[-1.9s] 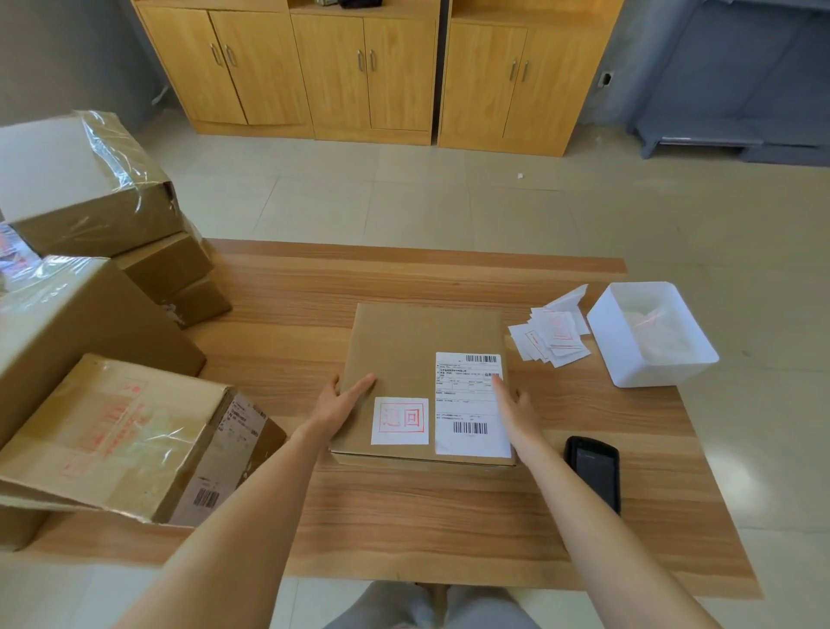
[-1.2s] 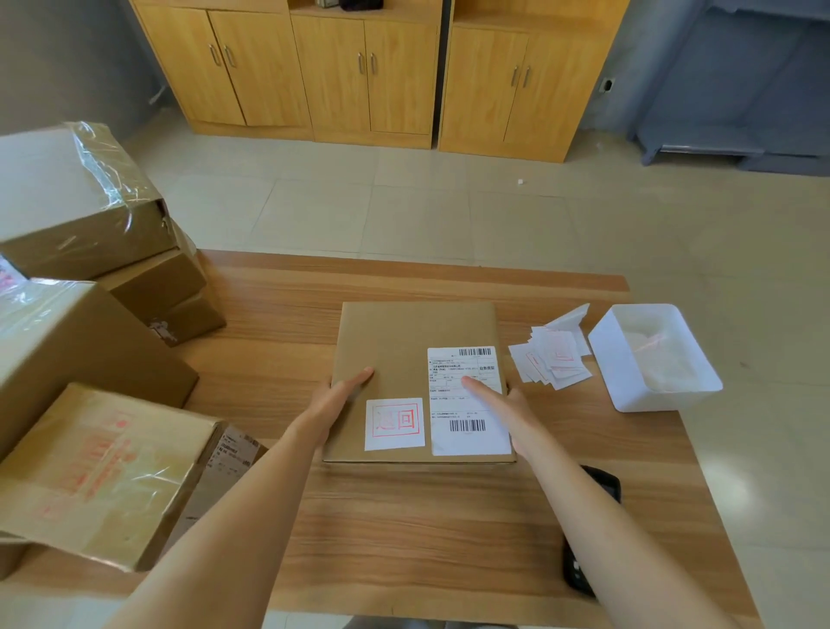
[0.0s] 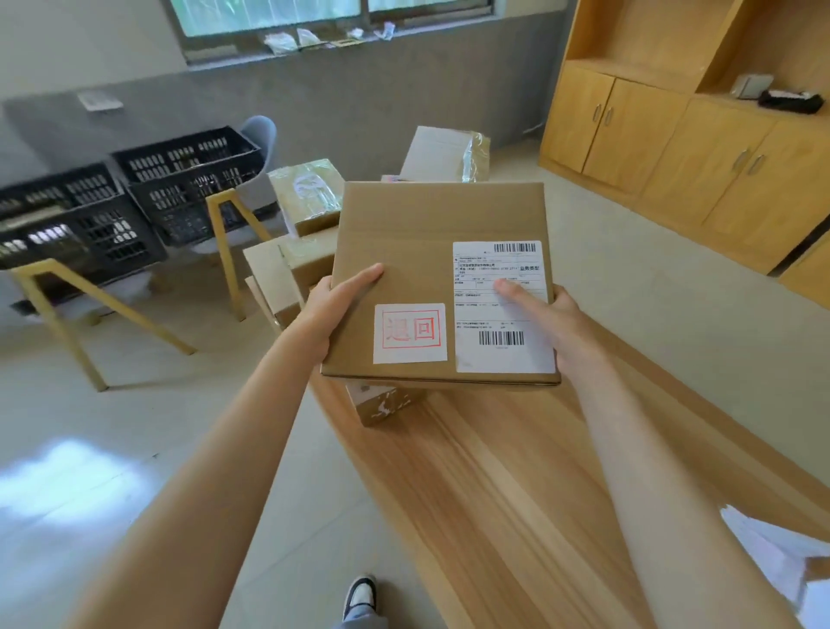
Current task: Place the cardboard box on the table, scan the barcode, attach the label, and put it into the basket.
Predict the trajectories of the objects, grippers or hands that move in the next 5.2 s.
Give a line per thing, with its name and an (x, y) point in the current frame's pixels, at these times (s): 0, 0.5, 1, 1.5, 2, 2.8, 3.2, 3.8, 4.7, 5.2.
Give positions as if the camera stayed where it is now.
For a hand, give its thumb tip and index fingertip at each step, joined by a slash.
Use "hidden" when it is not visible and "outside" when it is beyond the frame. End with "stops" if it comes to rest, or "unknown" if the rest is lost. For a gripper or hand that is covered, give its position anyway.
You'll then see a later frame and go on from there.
flat cardboard box with red return sticker: (442, 281) (198, 255) outside outside outside outside outside outside outside outside
left hand: (383, 265)/(364, 281) (175, 257)/(175, 276) outside outside outside outside outside outside outside outside
right hand: (496, 285)/(509, 283) (300, 253)/(336, 246) (89, 227)/(129, 221) (12, 201)/(82, 202) outside/(10, 155) outside outside outside/(0, 142) (7, 191)/(39, 197) (24, 202)/(52, 208)

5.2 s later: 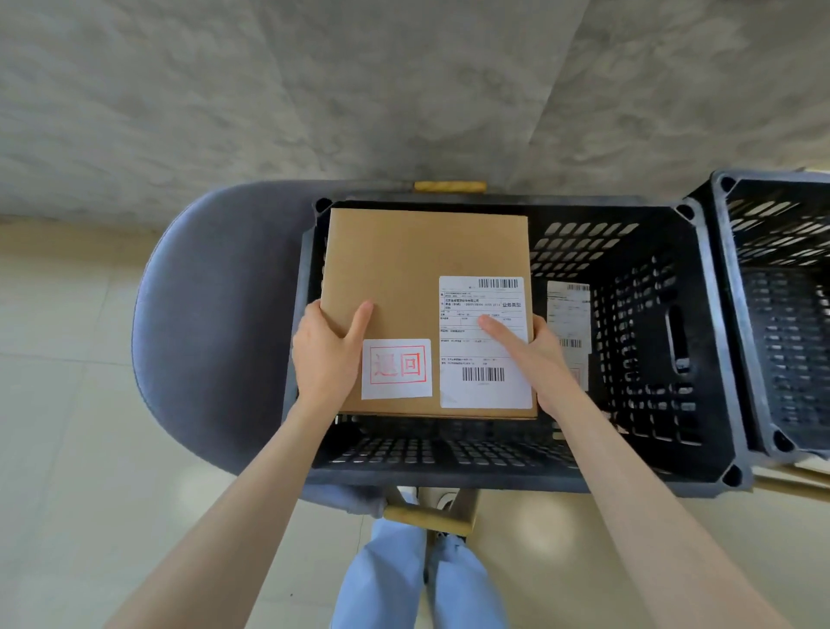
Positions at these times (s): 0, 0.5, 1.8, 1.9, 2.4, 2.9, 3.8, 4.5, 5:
flat cardboard box with red return sticker: (428, 313) (423, 313) (494, 533) (494, 533) (494, 533) hidden hidden hidden hidden
left hand: (368, 300)/(335, 305) (366, 303)/(326, 300) (620, 288)/(563, 215) (745, 319)/(664, 230) unknown
right hand: (480, 320)/(507, 310) (472, 319)/(501, 308) (696, 324)/(751, 259) outside unknown

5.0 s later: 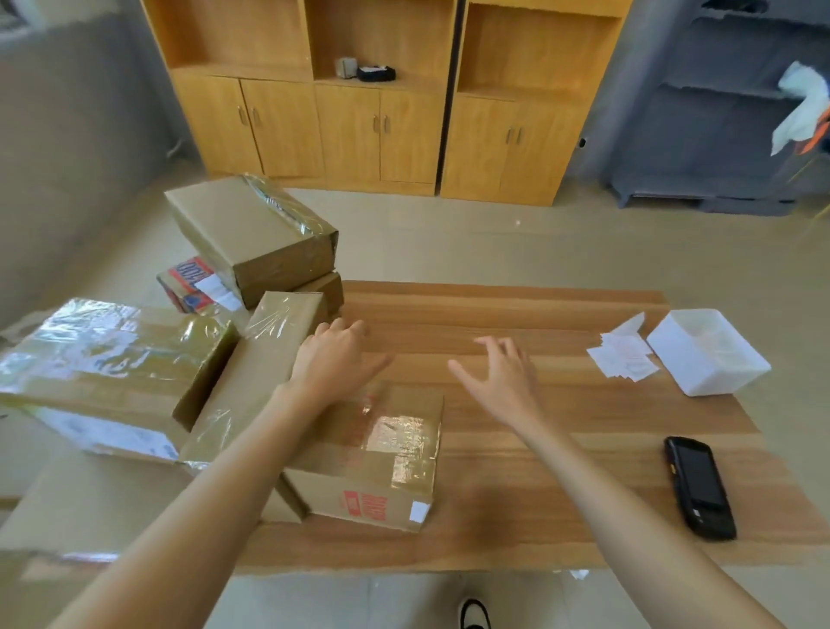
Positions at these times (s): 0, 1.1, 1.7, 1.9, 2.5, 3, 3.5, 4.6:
taped cardboard box printed MAKEUP: (370, 454) (412, 418) (518, 392) (513, 387) (515, 368) (507, 414) (513, 369) (509, 395)
left hand: (392, 353)/(361, 333) (448, 341)/(404, 354) (528, 331)/(486, 332) (511, 320)/(466, 313) (456, 328)/(481, 340) (484, 418)/(462, 397) (490, 378)/(477, 389) (478, 331)/(426, 347)
right hand: (450, 358)/(474, 338) (463, 348)/(447, 393) (541, 327)/(535, 357) (547, 331)/(541, 354) (598, 325)/(552, 341) (564, 394)/(544, 397) (548, 350)/(533, 331) (558, 367)/(563, 367)

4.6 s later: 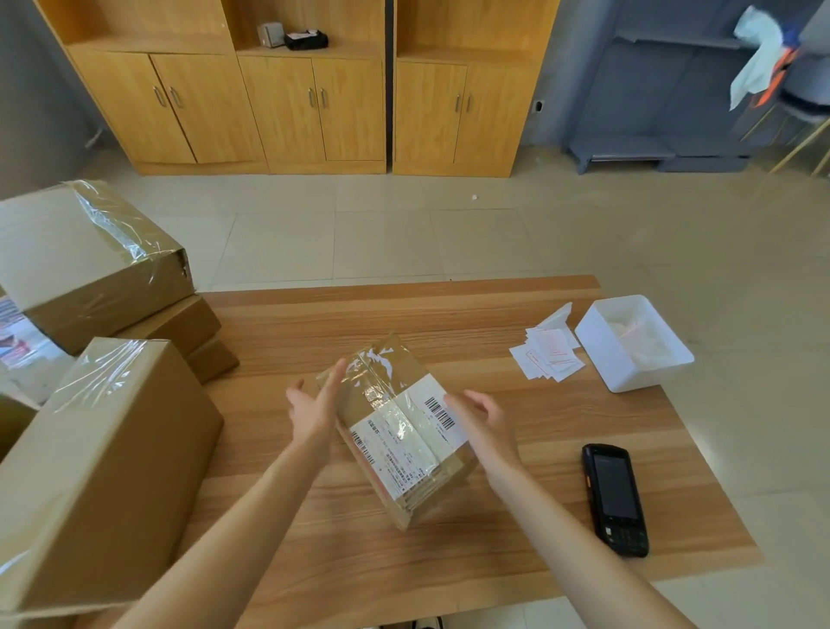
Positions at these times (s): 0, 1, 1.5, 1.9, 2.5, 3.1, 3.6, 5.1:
taped cardboard box printed MAKEUP: (397, 428) (398, 409) (394, 405) (424, 397) (430, 402) (425, 405) (434, 404) (436, 413)
black handheld barcode scanner: (615, 498) (615, 498) (615, 498) (615, 498) (615, 498) (733, 587) (738, 580) hidden
left hand: (350, 360)/(302, 378) (390, 371)/(360, 340) (363, 398)/(326, 409) (395, 362)/(356, 363) (392, 377)/(346, 365) (397, 391)/(362, 382) (404, 397)/(368, 386) (417, 418)/(364, 388)
right hand: (442, 396)/(459, 389) (441, 388)/(489, 378) (413, 360)/(426, 347) (460, 365)/(490, 352) (528, 390)/(553, 384) (581, 501)/(631, 472) (579, 495)/(607, 491) (523, 522)/(518, 482)

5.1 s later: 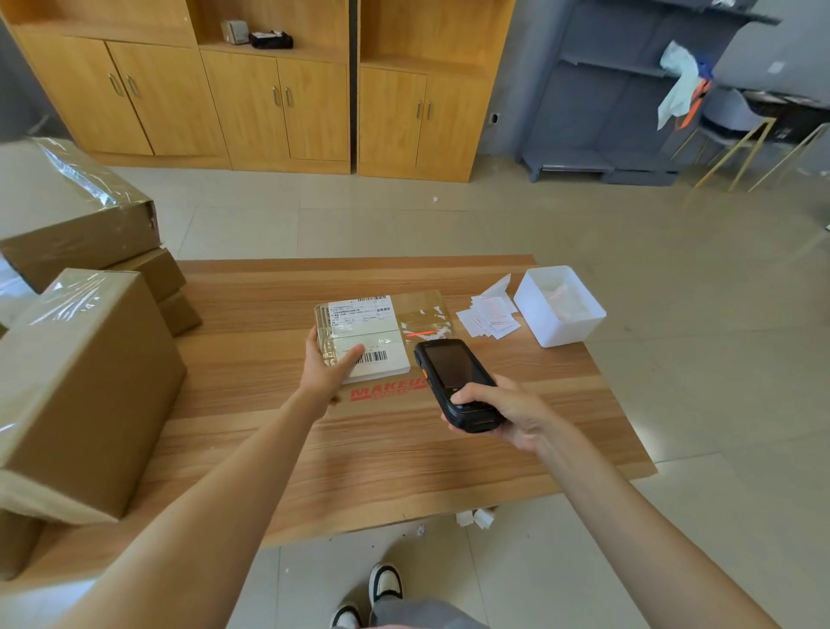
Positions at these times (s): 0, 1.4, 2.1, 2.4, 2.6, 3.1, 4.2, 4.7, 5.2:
black handheld barcode scanner: (458, 384) (443, 379) (495, 410) (491, 418) (491, 423) (494, 432) stops
left hand: (367, 347)/(322, 328) (332, 335)/(318, 326) (332, 335)/(320, 325) (330, 334)/(319, 325) (330, 333)/(318, 324) (331, 332)/(318, 323) (417, 300)/(397, 284) (500, 282)/(479, 269) (487, 308)/(469, 304)
right hand: (448, 403)/(449, 385) (428, 403)/(437, 374) (475, 424)/(503, 406) (472, 435)/(499, 415) (470, 446)/(501, 425) (475, 455)/(513, 437) (510, 330)/(526, 312) (527, 311)/(532, 295) (497, 316)/(506, 304)

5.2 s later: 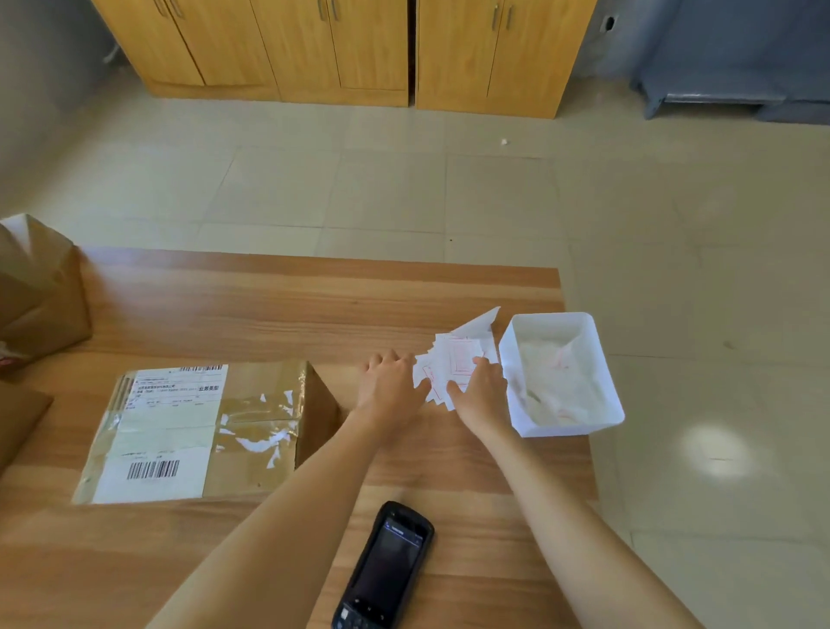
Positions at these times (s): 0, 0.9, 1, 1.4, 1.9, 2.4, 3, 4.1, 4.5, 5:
white label sticker with red stamp: (460, 362) (459, 355) (464, 356) (470, 352) (424, 337) (411, 326) (425, 367) (434, 368) (438, 368) (429, 337)
left hand: (426, 377)/(411, 358) (422, 363)/(410, 343) (421, 358)/(410, 335) (408, 361)/(401, 328) (401, 322)/(402, 310) (366, 317)/(367, 306) (406, 322)/(408, 324) (409, 337)/(407, 346) (410, 336)/(409, 349) (376, 319)/(377, 331)
right hand: (451, 381)/(478, 358) (477, 359)/(477, 371) (481, 361)/(483, 355) (482, 358)/(471, 376) (447, 326)/(444, 352) (405, 359)/(460, 297) (413, 337)/(412, 336) (431, 348)/(414, 335) (411, 338)/(413, 335) (452, 329)/(456, 328)

